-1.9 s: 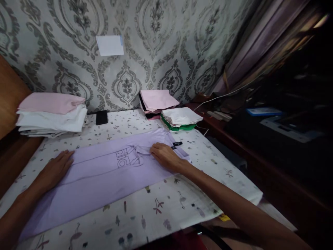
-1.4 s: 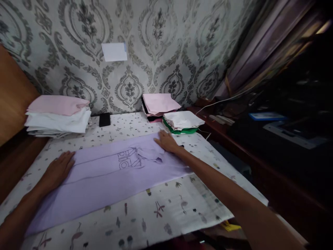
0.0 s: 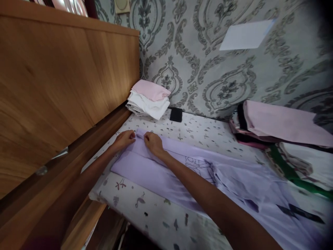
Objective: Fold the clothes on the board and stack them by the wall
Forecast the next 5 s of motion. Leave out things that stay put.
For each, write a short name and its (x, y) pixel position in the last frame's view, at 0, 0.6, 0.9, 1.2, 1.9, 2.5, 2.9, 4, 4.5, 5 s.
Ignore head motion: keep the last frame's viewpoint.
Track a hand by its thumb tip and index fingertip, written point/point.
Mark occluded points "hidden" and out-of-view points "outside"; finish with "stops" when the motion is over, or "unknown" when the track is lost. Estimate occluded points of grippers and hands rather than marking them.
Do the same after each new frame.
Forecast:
lavender printed T-shirt: (198, 178) (195, 174) (195, 174) (195, 173) (198, 183) (200, 179) (204, 182) (238, 198) (238, 194) (238, 196)
left hand: (134, 140)/(135, 138) (131, 134)/(138, 130) (129, 133)/(135, 130) (142, 131)/(145, 126) (133, 136)/(136, 133) (134, 132)/(132, 132) (141, 133)/(137, 131) (208, 153)/(204, 151) (204, 150)/(203, 148) (208, 147)/(203, 148)
right hand: (146, 138)/(143, 139) (147, 134)/(146, 136) (143, 143)/(139, 141) (151, 139)/(146, 135) (140, 163)/(136, 158) (113, 184)/(122, 173) (121, 169)/(118, 165) (223, 224)/(221, 212) (214, 199)/(210, 197) (223, 210)/(215, 198)

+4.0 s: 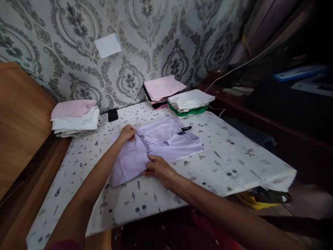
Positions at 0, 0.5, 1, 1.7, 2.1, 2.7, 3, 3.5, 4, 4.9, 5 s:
left hand: (137, 131)/(135, 131) (132, 131)/(133, 130) (133, 127)/(132, 130) (132, 153)/(132, 143) (138, 174)/(138, 159) (143, 171)/(144, 173) (144, 168)/(143, 161) (113, 138)/(114, 136) (113, 138)/(115, 135) (114, 152)/(114, 152) (117, 153)/(116, 151)
right hand: (145, 168)/(142, 163) (140, 158)/(140, 159) (146, 161)/(142, 157) (147, 161)/(143, 154) (149, 159)/(144, 152) (148, 155)/(144, 149) (139, 140)/(134, 138) (137, 129)/(136, 130) (130, 133)/(126, 130) (141, 134)/(138, 129) (144, 132)/(141, 129)

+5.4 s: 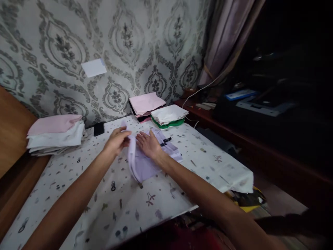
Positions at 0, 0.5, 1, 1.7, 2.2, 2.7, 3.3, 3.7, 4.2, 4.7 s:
lavender printed T-shirt: (147, 158) (155, 153) (157, 152) (155, 152) (157, 147) (153, 147) (153, 153) (154, 150) (158, 148) (156, 150)
left hand: (133, 132)/(129, 128) (159, 142)/(155, 134) (165, 142)/(163, 135) (156, 126)/(157, 127) (137, 133)/(135, 136) (133, 141)/(133, 143) (147, 190)/(149, 194) (137, 159)/(136, 166) (136, 135)/(133, 137) (145, 149)/(143, 151)
right hand: (150, 130)/(137, 132) (158, 136)/(155, 129) (167, 133)/(165, 127) (157, 164)/(154, 148) (147, 178)/(139, 164) (143, 152)/(137, 148) (132, 142)/(130, 138) (134, 146)/(130, 139) (145, 186)/(135, 174) (165, 141)/(162, 136)

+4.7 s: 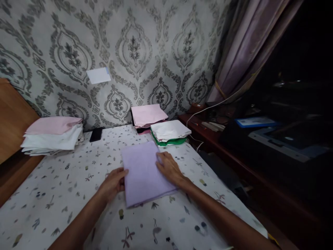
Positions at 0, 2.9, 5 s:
lavender printed T-shirt: (146, 172) (151, 105) (145, 114)
left hand: (133, 170)/(131, 170) (138, 108)/(136, 103) (61, 128)/(61, 127)

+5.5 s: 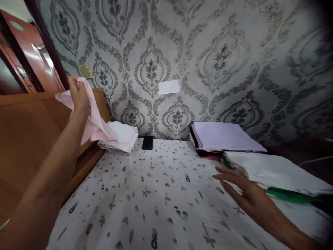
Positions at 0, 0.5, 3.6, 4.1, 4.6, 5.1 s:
pink Mickey Mouse T-shirt: (92, 119) (135, 218) (154, 204) outside outside (186, 239)
left hand: (77, 75)/(82, 72) (204, 232)/(213, 205) unknown
right hand: (219, 181)/(211, 177) (219, 226)/(204, 207) outside/(193, 249) unknown

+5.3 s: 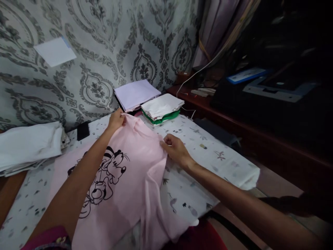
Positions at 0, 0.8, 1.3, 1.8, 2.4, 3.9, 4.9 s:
pink Mickey Mouse T-shirt: (113, 177) (103, 185) (99, 194) (98, 194) (98, 193) (99, 201) (108, 186)
left hand: (123, 118)/(126, 115) (152, 192)/(153, 174) (159, 211)/(165, 194) (157, 209)/(161, 194) (158, 213)/(162, 197) outside/(172, 239) (60, 177)/(65, 171)
right hand: (161, 143)/(164, 146) (169, 240)/(158, 221) (168, 245)/(172, 226) (176, 241)/(182, 217) outside (203, 241)/(197, 231) (128, 139)/(129, 138)

